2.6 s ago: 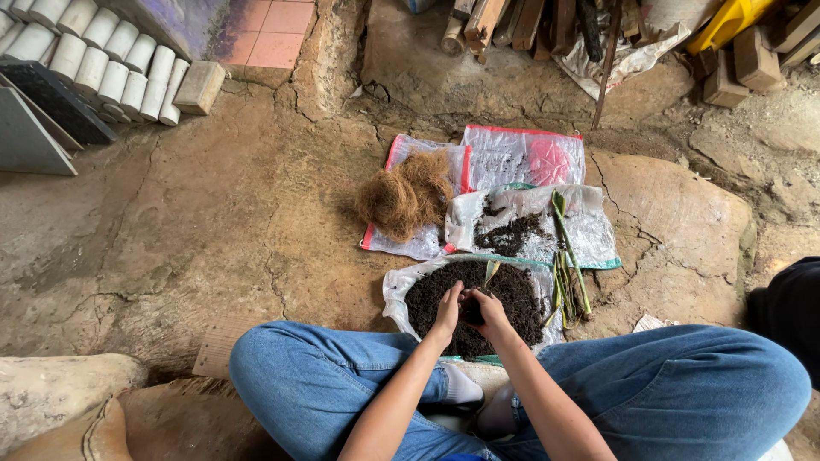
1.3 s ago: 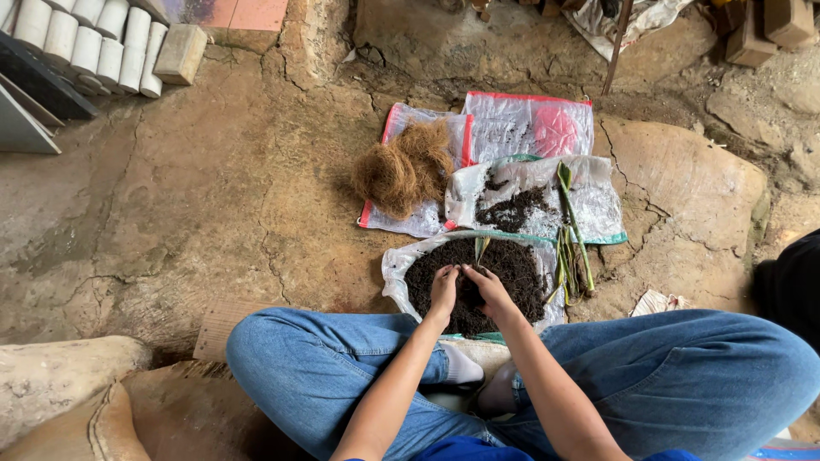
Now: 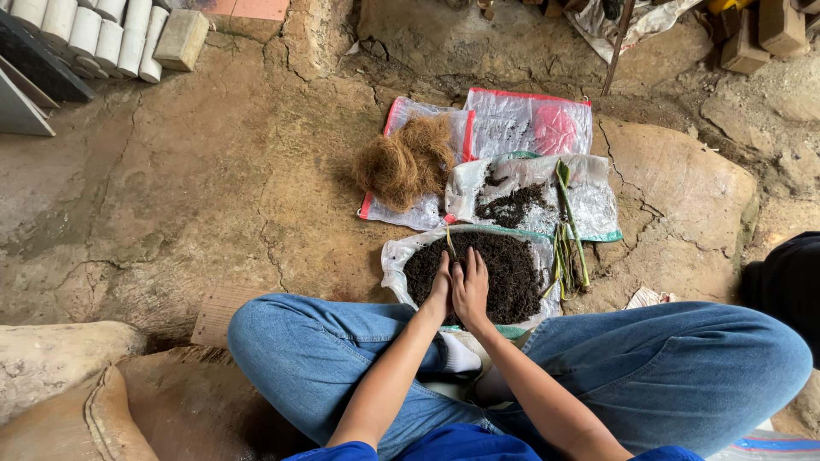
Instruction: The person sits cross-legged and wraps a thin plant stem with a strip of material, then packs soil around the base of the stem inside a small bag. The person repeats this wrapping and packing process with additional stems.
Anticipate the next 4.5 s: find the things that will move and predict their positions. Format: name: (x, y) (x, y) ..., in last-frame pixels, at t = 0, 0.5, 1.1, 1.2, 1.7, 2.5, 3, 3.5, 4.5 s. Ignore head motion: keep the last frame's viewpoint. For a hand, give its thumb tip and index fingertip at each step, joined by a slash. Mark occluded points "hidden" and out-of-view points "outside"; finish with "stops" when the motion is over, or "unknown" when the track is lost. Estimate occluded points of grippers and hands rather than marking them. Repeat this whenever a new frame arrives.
left hand: (446, 247)/(473, 258) (460, 252)/(473, 256) (455, 255)/(464, 259) (450, 258)/(460, 262) (457, 251)/(468, 254) (457, 255)/(456, 258) (448, 254)/(447, 260) (449, 251)/(449, 257) (446, 248)/(444, 251)
right hand: (457, 260)/(472, 240) (470, 262)/(474, 247) (461, 260)/(468, 245) (455, 260)/(463, 246) (459, 258)/(471, 246) (482, 247)/(467, 242) (455, 304)/(494, 276) (461, 286)/(471, 273) (487, 241)/(497, 254)

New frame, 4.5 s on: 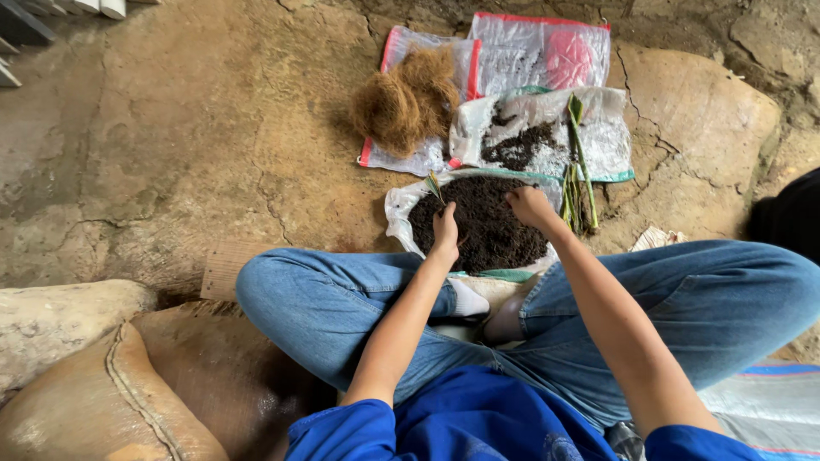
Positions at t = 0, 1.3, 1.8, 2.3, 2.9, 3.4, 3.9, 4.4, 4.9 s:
left hand: (453, 194)/(451, 198) (460, 203)/(461, 207) stops
right hand: (496, 185)/(506, 199) (491, 218)/(489, 207) (489, 208)/(489, 195) (490, 209)/(485, 199) (487, 200)/(487, 194) (492, 196)/(494, 197) (489, 198)/(489, 198) (489, 201)/(492, 196) (484, 205)/(493, 195)

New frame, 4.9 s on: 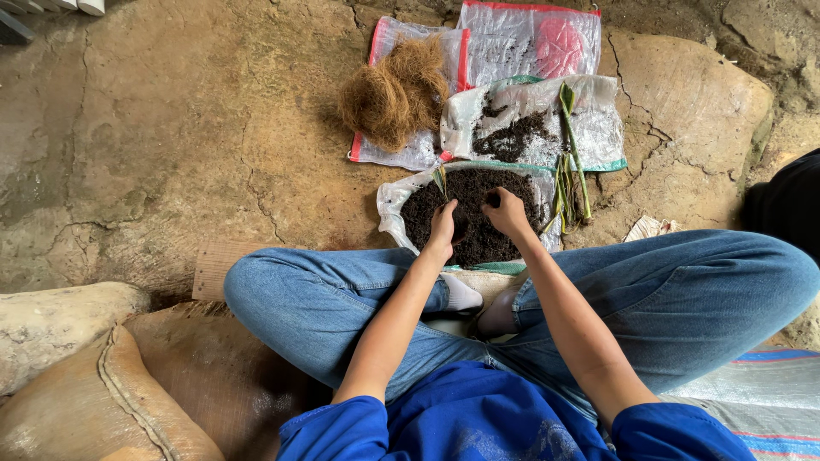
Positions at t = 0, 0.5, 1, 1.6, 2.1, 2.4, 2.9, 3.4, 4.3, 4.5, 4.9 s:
right hand: (475, 199)/(484, 188) (479, 194)/(489, 204) (484, 191)/(478, 190) (481, 194)/(480, 183) (476, 197)/(474, 187) (473, 200)/(472, 194) (472, 204)/(472, 199) (475, 204)/(470, 201) (488, 197)/(481, 187) stops

